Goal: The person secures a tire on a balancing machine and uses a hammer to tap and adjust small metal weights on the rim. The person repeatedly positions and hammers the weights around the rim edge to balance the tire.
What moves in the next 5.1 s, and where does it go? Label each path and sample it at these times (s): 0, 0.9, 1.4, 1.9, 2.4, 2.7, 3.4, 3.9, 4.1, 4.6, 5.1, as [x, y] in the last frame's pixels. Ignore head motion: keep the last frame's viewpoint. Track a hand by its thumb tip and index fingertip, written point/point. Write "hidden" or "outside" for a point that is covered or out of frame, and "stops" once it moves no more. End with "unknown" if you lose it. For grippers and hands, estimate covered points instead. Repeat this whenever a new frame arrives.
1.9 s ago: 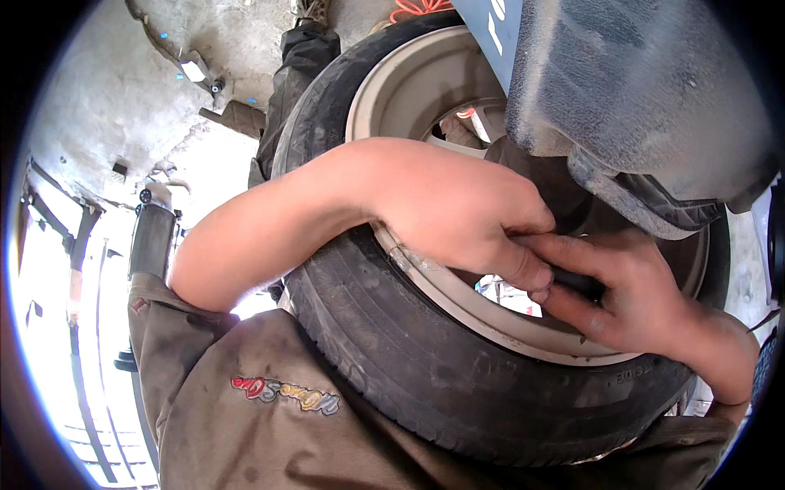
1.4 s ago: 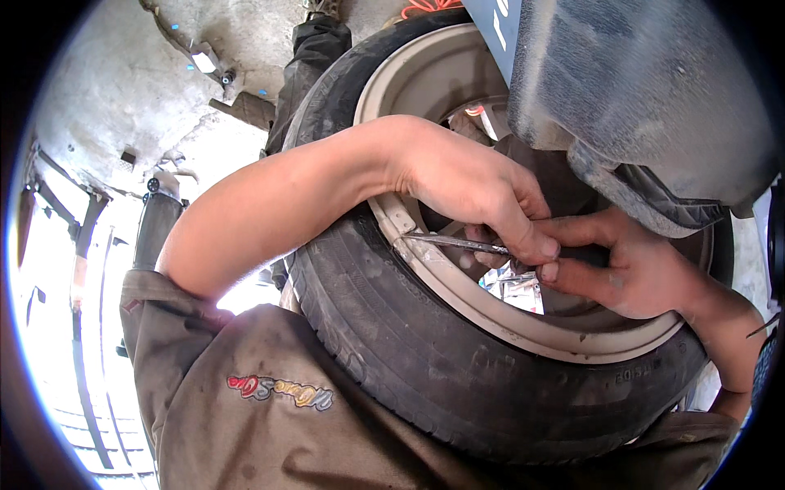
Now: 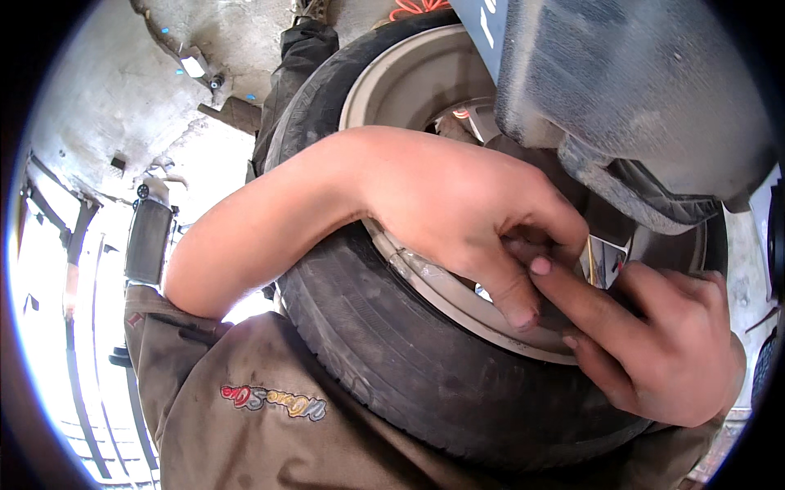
black-handled flathead screwdriver: [548, 306] [530, 281] [533, 258] [526, 250] [520, 252] [460, 180] [519, 256] [529, 285] [523, 289] [522, 279] [522, 276]
left hand: [513, 329]/[530, 282] [500, 299]/[504, 262] [509, 287]/[514, 238] [518, 269]/[496, 247] [509, 266]/[475, 256] [457, 185]/[443, 188] [399, 200]/[408, 202] [392, 232]/[399, 233] [386, 224]/[395, 224] [352, 168]/[378, 156] [349, 150]/[374, 145]
right hand: [591, 340]/[551, 270] [548, 307]/[522, 242] [567, 275]/[531, 228] [545, 271]/[517, 218] [509, 260]/[486, 220] [477, 201]/[449, 151] [579, 303]/[535, 228] [600, 330]/[550, 271] [600, 351]/[540, 283] [573, 326]/[531, 259] [563, 309]/[530, 250]

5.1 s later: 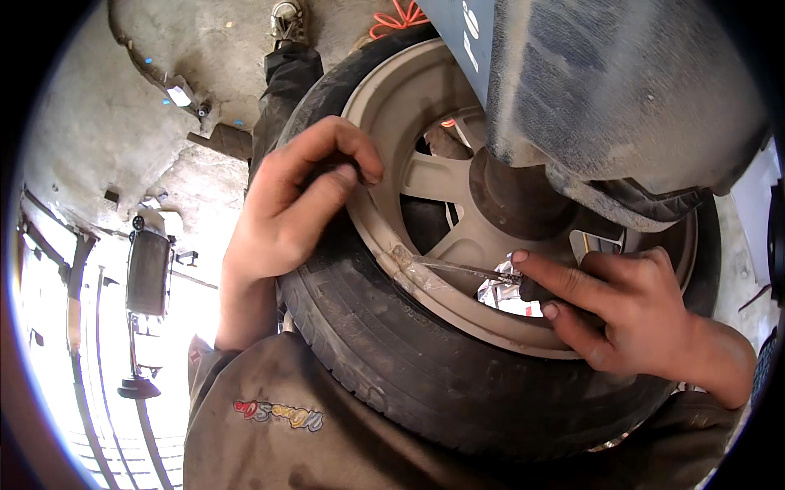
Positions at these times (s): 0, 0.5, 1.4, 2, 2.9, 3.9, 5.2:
black-handled flathead screwdriver: [518, 281] [482, 257] [323, 156] [310, 118] [324, 128] [344, 103] [379, 118]
left hand: [344, 177]/[367, 170] [306, 228]/[371, 170] [303, 187]/[335, 162] [330, 180]/[337, 170] [382, 227]/[367, 198] [390, 209]/[381, 180] [401, 233]/[391, 221]
right hand: [560, 308]/[522, 256] [539, 332]/[525, 209] [396, 160]/[414, 186] [281, 61]/[267, 94] [287, 85]/[298, 110] [315, 59]/[314, 79] [349, 58]/[364, 63]

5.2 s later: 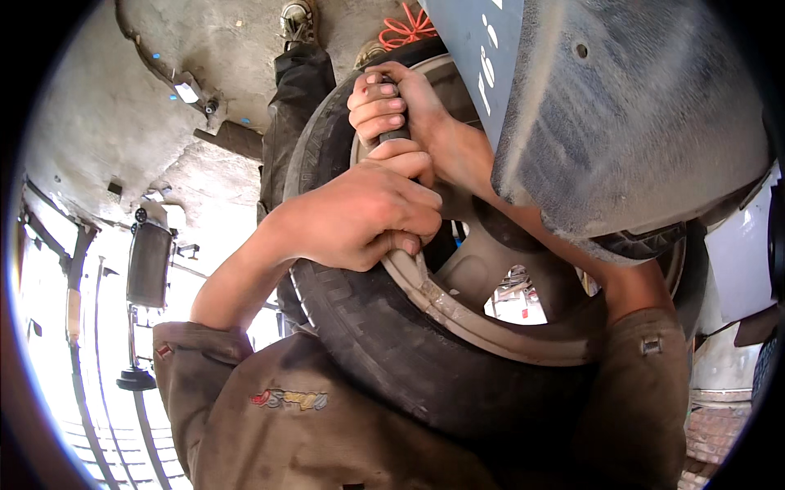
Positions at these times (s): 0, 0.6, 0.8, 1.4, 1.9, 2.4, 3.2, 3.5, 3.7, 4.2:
black-handled flathead screwdriver: [395, 138] [392, 140] [396, 141] [340, 122] [304, 151] [338, 198] [336, 140] [335, 145] [338, 161] [336, 157]
left hand: [413, 249]/[405, 239] [412, 250]/[406, 246] [412, 249]/[409, 245] [375, 243]/[385, 234] [359, 261]/[365, 252] [407, 291]/[399, 281] [372, 242]/[382, 237] [374, 254]/[385, 246] [387, 265]/[386, 255] [389, 259]/[387, 254]
right hand: [365, 74]/[380, 81] [354, 81]/[372, 88] [360, 92]/[378, 95] [291, 53]/[290, 84] [242, 77]/[242, 111] [277, 133]/[285, 158] [296, 73]/[294, 96] [289, 83]/[285, 103] [288, 98]/[287, 119] [303, 101]/[301, 121]

